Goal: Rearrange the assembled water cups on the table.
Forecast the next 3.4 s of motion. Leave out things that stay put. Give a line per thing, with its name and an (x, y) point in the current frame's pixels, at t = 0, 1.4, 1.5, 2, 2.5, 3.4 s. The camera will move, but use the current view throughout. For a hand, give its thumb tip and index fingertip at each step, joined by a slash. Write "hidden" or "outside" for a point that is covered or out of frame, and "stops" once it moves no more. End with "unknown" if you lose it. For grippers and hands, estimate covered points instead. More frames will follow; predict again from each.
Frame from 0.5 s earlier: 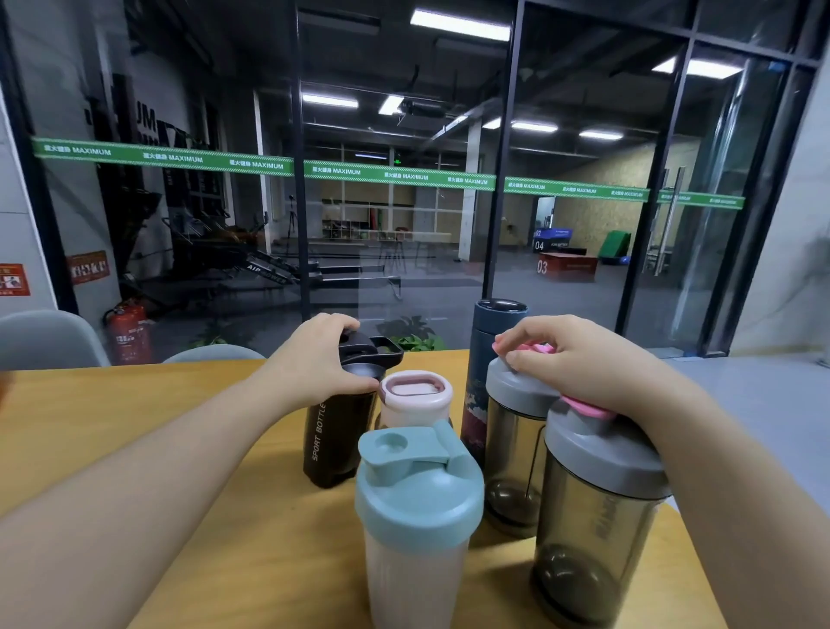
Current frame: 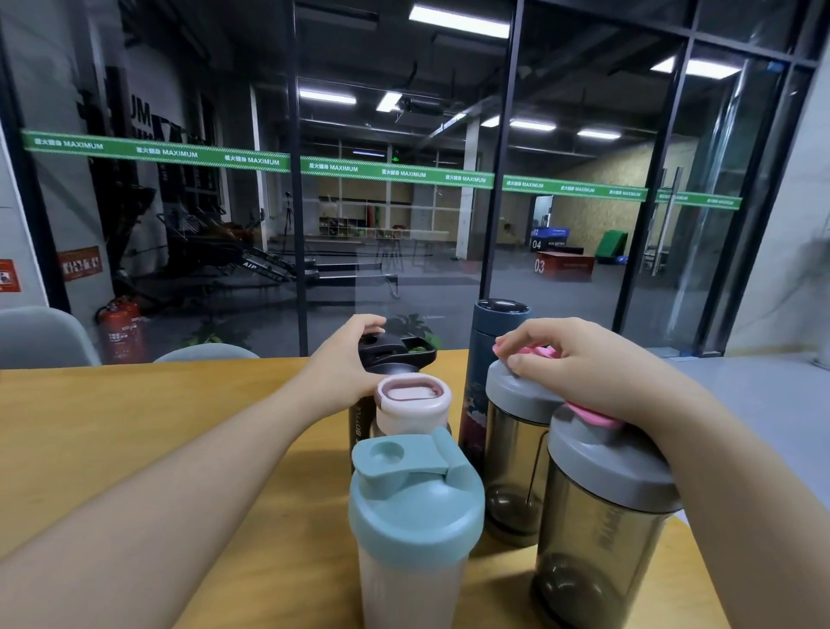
black sport bottle: (376, 412) (400, 380) (400, 379) (387, 389) stops
translucent shaker cup with teal lid: (415, 542) (415, 542) (415, 542) (415, 542) (417, 606) (464, 594)
left hand: (409, 380)/(388, 317) (407, 350)/(416, 333) (407, 348)/(414, 327) (360, 430)/(369, 388) outside/(363, 481) outside/(418, 520)
right hand: (505, 356)/(486, 357) (505, 356)/(488, 359) (505, 358)/(488, 359) (507, 355)/(488, 355) (503, 347)/(499, 357) (518, 329)/(534, 372)

